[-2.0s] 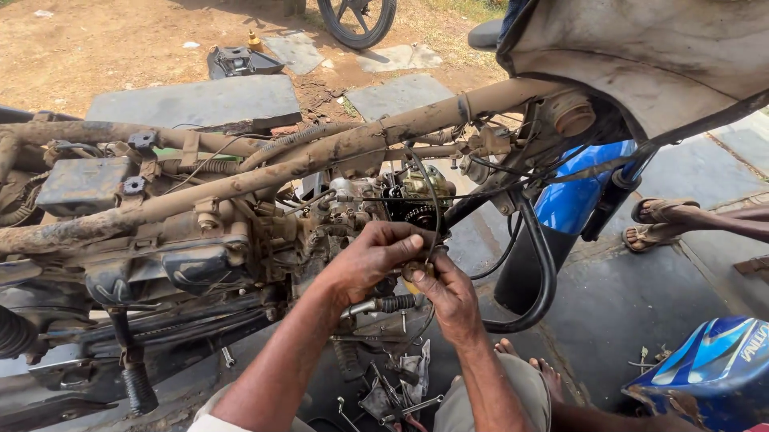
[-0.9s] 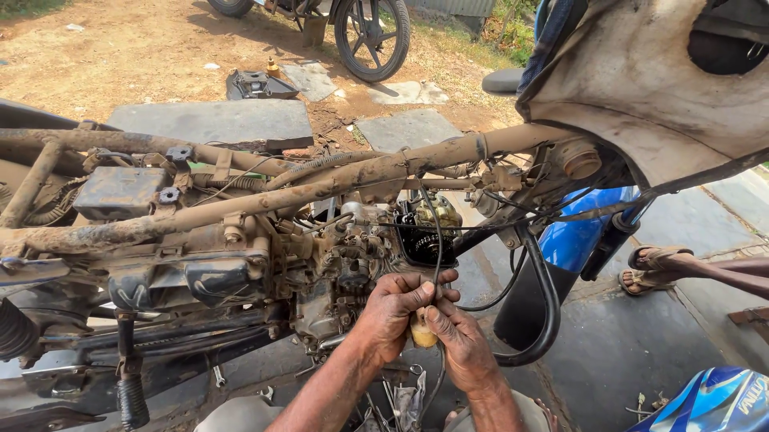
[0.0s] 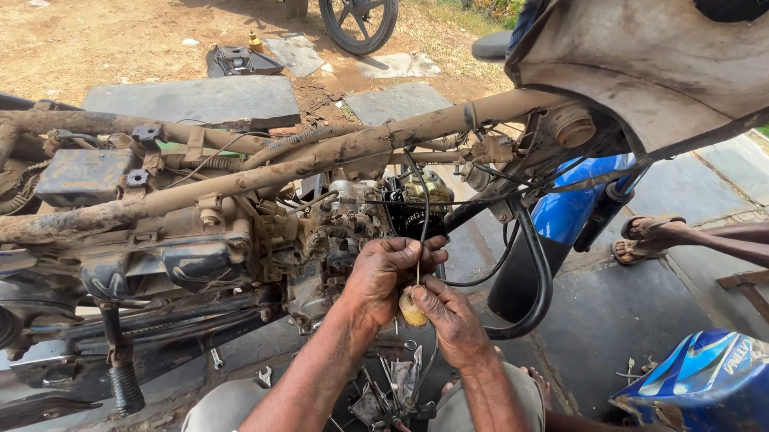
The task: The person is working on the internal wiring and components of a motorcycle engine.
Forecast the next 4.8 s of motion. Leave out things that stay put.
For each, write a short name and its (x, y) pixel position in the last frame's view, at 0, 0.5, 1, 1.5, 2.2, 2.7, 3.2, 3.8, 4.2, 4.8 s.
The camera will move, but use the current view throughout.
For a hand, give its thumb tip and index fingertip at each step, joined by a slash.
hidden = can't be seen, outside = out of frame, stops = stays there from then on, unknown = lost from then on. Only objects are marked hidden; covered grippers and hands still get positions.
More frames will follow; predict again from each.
yellow ignition coil: (412, 308) (403, 287) (391, 296) (392, 294) (400, 301) (439, 267) (451, 215) (446, 198) stops
left hand: (419, 242)/(424, 256) (419, 294)/(418, 261) (407, 292)/(402, 271) (411, 296)/(410, 290) (399, 300)/(407, 278) (430, 270)/(437, 236) (460, 235)/(451, 211) (447, 210)/(439, 190) stops
right hand: (419, 292)/(404, 298) (418, 276)/(410, 275) (410, 245)/(399, 245) (418, 209)/(406, 217) (446, 219)/(439, 211) (437, 285)/(447, 250) (457, 229)/(463, 222) (454, 217)/(469, 195) (472, 187)/(462, 189) (469, 181)/(464, 183)

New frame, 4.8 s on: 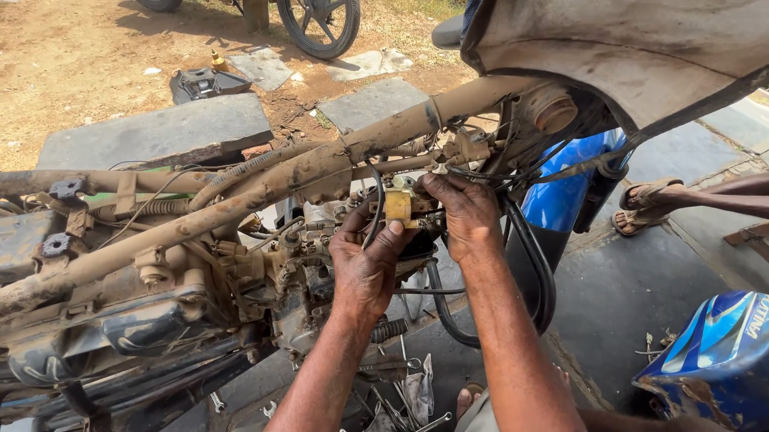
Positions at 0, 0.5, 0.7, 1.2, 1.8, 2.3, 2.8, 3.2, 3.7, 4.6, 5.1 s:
yellow ignition coil: (399, 206) (374, 208) (350, 206) (349, 206) (360, 209) (360, 211) (357, 210) (390, 223) (419, 213) (423, 200) (422, 197)
black spark plug cable with cap: hidden (423, 265) (408, 274) (388, 290) (413, 283) (404, 281) (382, 280) (382, 268) (381, 252) (396, 212) (399, 207)
left hand: (400, 223)/(389, 198) (357, 214)/(359, 199) (332, 212)/(339, 201) (325, 210)/(331, 198) (340, 218)/(345, 204) (342, 223)/(340, 207) (347, 219)/(341, 196) (400, 243)/(376, 216) (369, 257)/(357, 222) (400, 211)/(394, 197) (401, 206)/(395, 195)
right hand: (427, 181)/(424, 182) (444, 175)/(439, 182) (467, 188)/(461, 176) (451, 213)/(444, 205) (426, 171)/(410, 185) (424, 175)/(428, 185) (425, 213)/(422, 199) (395, 254)/(392, 220) (429, 222)/(411, 208) (434, 208)/(411, 196) (434, 209)/(412, 194)

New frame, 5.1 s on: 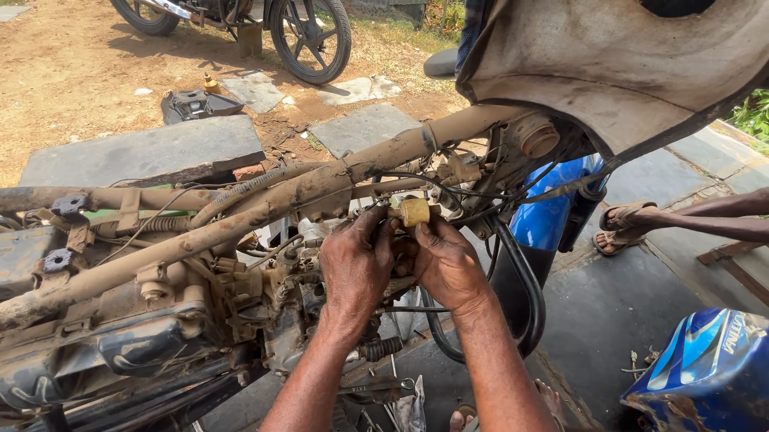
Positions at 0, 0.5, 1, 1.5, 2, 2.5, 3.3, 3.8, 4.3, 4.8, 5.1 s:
yellow ignition coil: (413, 212) (414, 210) (413, 206) (415, 204) (408, 203) (408, 203) (409, 204) (410, 207) (398, 210) stops
black spark plug cable with cap: (392, 222) (390, 228) (369, 242) (364, 261) (357, 270) (381, 269) (349, 239) (362, 254) (360, 248) (351, 256) (361, 255)
left hand: (393, 221)/(388, 210) (385, 226)/(381, 207) (363, 269)/(361, 262) (352, 313)/(353, 298) (358, 328)/(363, 307) (412, 315)/(411, 300) (322, 276)/(322, 245) (325, 278)/(332, 252) (341, 276)/(345, 253) (332, 288)/(333, 267) (338, 298)/(340, 258)
right hand: (425, 224)/(404, 210) (431, 212)/(403, 208) (433, 211)/(410, 208) (435, 209)/(412, 204) (427, 206)/(405, 202) (425, 205)/(402, 200) (426, 208)/(406, 203) (426, 213)/(413, 216) (416, 215)/(399, 208) stops

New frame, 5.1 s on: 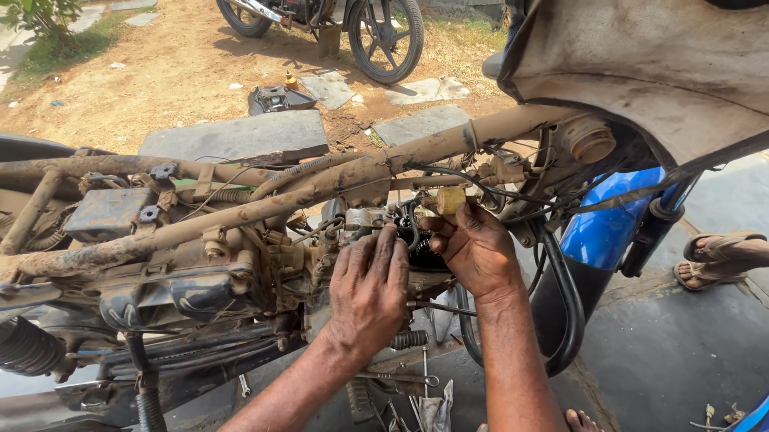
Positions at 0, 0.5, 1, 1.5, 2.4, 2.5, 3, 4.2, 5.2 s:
yellow ignition coil: (451, 200) (446, 199) (449, 199) (449, 201) (450, 202) (449, 203) (441, 198) (453, 204) (433, 195)
black spark plug cable with cap: (412, 236) (397, 235) (366, 236) (376, 220) (395, 211) (395, 214) (373, 215) (390, 246) (378, 231)
left hand: (387, 275)/(392, 237) (372, 251)/(381, 227) (365, 266)/(351, 236) (368, 229)/(353, 216) (395, 228)/(384, 227) (396, 233)/(385, 237) (405, 271)/(398, 238) (424, 166)/(416, 180) (389, 175)/(391, 181)
right hand: (467, 205)/(448, 194) (463, 205)/(448, 199) (465, 205)/(453, 203) (464, 207)/(451, 196) (461, 210)/(446, 196) (464, 210)/(448, 198) (454, 203)/(442, 191) (467, 201)/(458, 185) (446, 201)/(438, 199)

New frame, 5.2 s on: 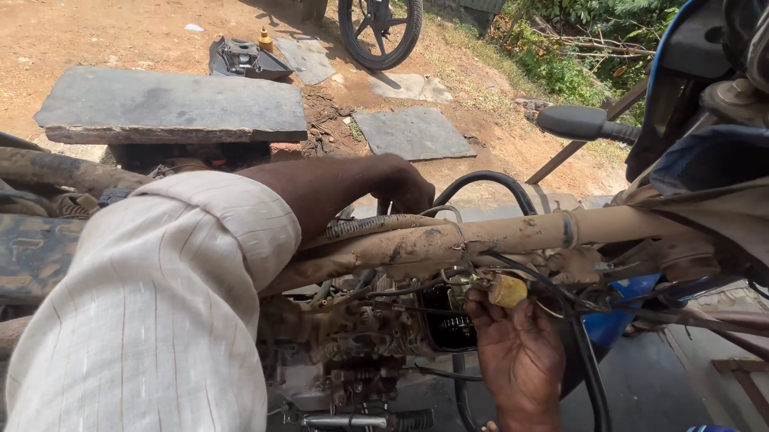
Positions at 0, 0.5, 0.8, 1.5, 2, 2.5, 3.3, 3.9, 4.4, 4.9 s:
yellow ignition coil: (507, 290) (526, 293) (526, 298) (528, 298) (531, 301) (513, 300) (526, 315) (514, 306) (485, 295) (488, 271)
black spark plug cable with cap: (402, 289) (403, 281) (403, 284) hidden hidden hidden (422, 256) stops
left hand: (434, 230)/(428, 230) (411, 227)/(403, 227) (404, 221)/(396, 221) (433, 205)/(428, 199) (415, 219)/(409, 219) (492, 200)/(513, 157) (504, 313)/(508, 309) (518, 318)/(510, 299) (484, 291)/(487, 284) (472, 267)/(481, 269)
right hand: (528, 306)/(512, 296) (547, 308)/(529, 283) (547, 314)/(530, 286) (545, 316)/(529, 295) (548, 319)/(529, 298) (535, 313)/(510, 292) (547, 324)/(515, 311) (533, 324)/(517, 316) (489, 308)/(488, 296) (488, 280)/(483, 275)

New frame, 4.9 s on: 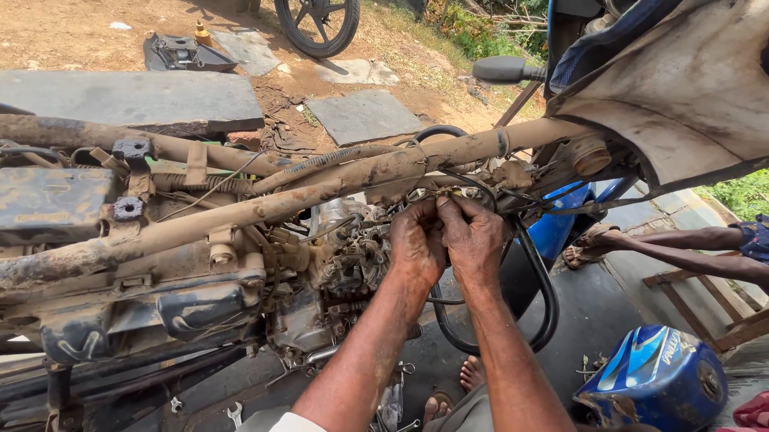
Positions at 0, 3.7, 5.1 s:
yellow ignition coil: (442, 199) (448, 203) (452, 217)
right hand: (443, 199)/(439, 199) outside/(484, 423) (458, 291)/(432, 307)

